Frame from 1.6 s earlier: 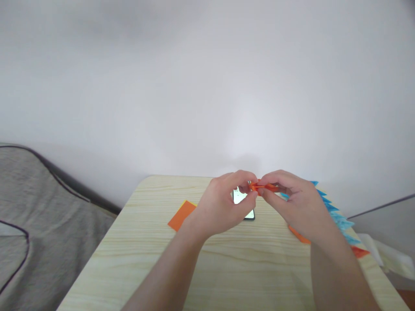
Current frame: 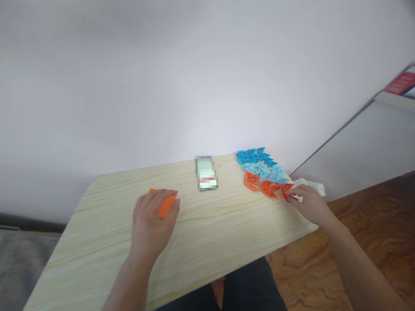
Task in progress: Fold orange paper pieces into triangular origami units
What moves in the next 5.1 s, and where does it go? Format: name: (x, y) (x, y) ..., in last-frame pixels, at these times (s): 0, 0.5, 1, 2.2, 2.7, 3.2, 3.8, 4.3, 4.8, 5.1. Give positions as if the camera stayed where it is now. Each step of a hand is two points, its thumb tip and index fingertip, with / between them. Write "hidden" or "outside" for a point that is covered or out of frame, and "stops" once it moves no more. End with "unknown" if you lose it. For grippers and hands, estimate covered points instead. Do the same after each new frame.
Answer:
orange origami paper sheet: (165, 203) (165, 203) (165, 203) (164, 206) (167, 209) (178, 212) (215, 227) (213, 227) (218, 227) (221, 229)
left hand: (177, 199)/(176, 194) (165, 215)/(156, 205) unknown
right hand: (288, 196)/(286, 196) (286, 194)/(281, 194) (285, 192)/(281, 191) (171, 208)/(171, 195) (172, 210)/(171, 196) (183, 205)/(182, 188) (219, 235)/(215, 235) (213, 221)/(213, 223) (211, 219)/(210, 219) (209, 219)/(209, 219)

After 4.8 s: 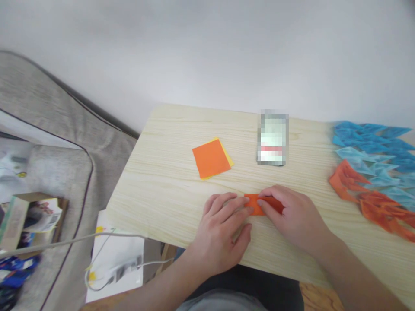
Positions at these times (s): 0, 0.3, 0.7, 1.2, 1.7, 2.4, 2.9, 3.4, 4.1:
left hand: (246, 225)/(256, 212) (245, 224)/(256, 211) (245, 222)/(255, 210) (246, 221)/(255, 207) (248, 221)/(256, 208) (247, 219)/(255, 207) (250, 217)/(256, 207) (252, 206)/(258, 198) (252, 206)/(256, 199)
right hand: (263, 202)/(260, 199) (260, 200)/(259, 198) (260, 198)/(258, 197) (260, 197)/(258, 197) (267, 200)/(268, 188) (272, 201)/(273, 192) (272, 200)/(273, 191) (274, 202)/(277, 189) (275, 199)/(277, 189)

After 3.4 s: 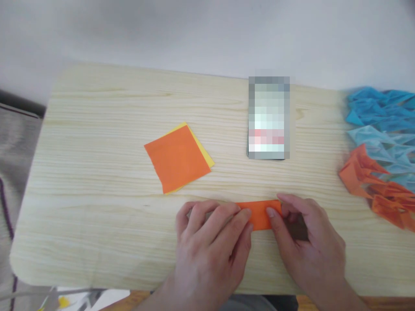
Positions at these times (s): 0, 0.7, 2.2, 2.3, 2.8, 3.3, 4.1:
orange origami paper sheet: (259, 215) (258, 213) (257, 214) (257, 214) (261, 216) (262, 220) (274, 250)
left hand: (246, 225)/(255, 216) (245, 225)/(251, 216) (244, 226)/(254, 215) (245, 226)/(254, 214) (249, 231)/(256, 216) (249, 237)/(256, 221) (260, 263)/(265, 247)
right hand: (275, 212)/(279, 196) (275, 209)/(278, 197) (275, 208)/(279, 196) (276, 208)/(280, 195) (263, 225)/(285, 205) (287, 227)/(290, 206) (297, 253)/(289, 247)

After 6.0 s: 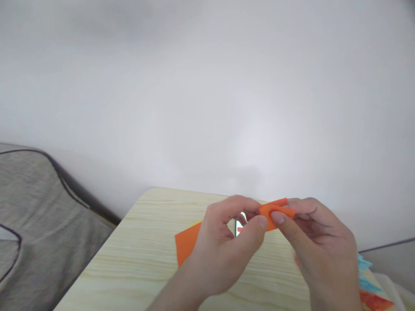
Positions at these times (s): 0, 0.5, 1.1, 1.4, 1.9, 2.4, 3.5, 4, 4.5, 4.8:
orange origami paper sheet: (272, 213) (275, 217) (271, 225) (270, 216) (270, 219) (275, 220) (268, 217) (268, 210) (267, 199) (270, 200)
left hand: (266, 216)/(274, 221) (268, 213)/(267, 223) (266, 220)/(264, 232) (267, 220)/(269, 225) (263, 222)/(265, 230) (268, 222)/(269, 223) (266, 212)/(255, 232) (264, 212)/(251, 231) (259, 206)/(260, 214) (261, 211)/(265, 205)
right hand: (275, 214)/(281, 213) (281, 212)/(278, 212) (275, 216)/(272, 220) (279, 213)/(275, 212) (274, 218)/(270, 213) (281, 212)/(279, 208) (277, 207)/(275, 207) (278, 201)/(275, 202) (276, 206)/(279, 194) (277, 208)/(278, 203)

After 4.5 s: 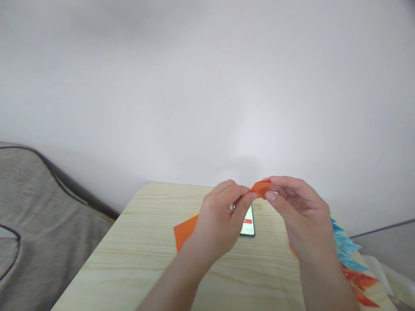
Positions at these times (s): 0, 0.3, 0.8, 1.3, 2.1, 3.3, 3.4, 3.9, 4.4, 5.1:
orange origami paper sheet: (261, 188) (263, 189) (250, 285) (254, 309) (244, 306) (242, 302) (242, 301) (242, 302) (243, 303) outside
left hand: (253, 196)/(254, 203) (256, 200)/(259, 194) (246, 282)/(259, 286) outside outside outside outside outside outside outside
right hand: (270, 194)/(273, 183) (270, 196)/(271, 191) (261, 290)/(254, 292) outside outside (250, 309)/(253, 302) (250, 309)/(253, 299) (252, 310)/(255, 302) (265, 308)/(262, 302) outside/(251, 306)

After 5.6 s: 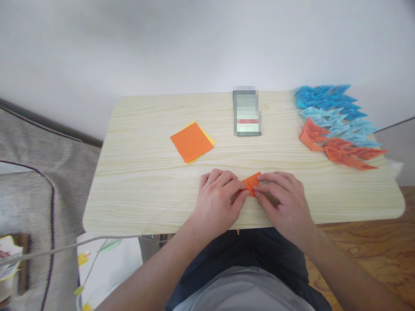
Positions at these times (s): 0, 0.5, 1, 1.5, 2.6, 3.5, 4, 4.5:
orange origami paper sheet: (251, 184) (251, 182) (251, 182) (251, 182) (250, 182) (250, 184) (251, 199) (250, 204)
left hand: (247, 191)/(245, 192) (246, 186)/(242, 190) (244, 186)/(244, 187) (242, 188)/(246, 187) (242, 190)/(246, 188) (237, 190)/(246, 188) (252, 216)/(257, 211) (245, 214)/(250, 205)

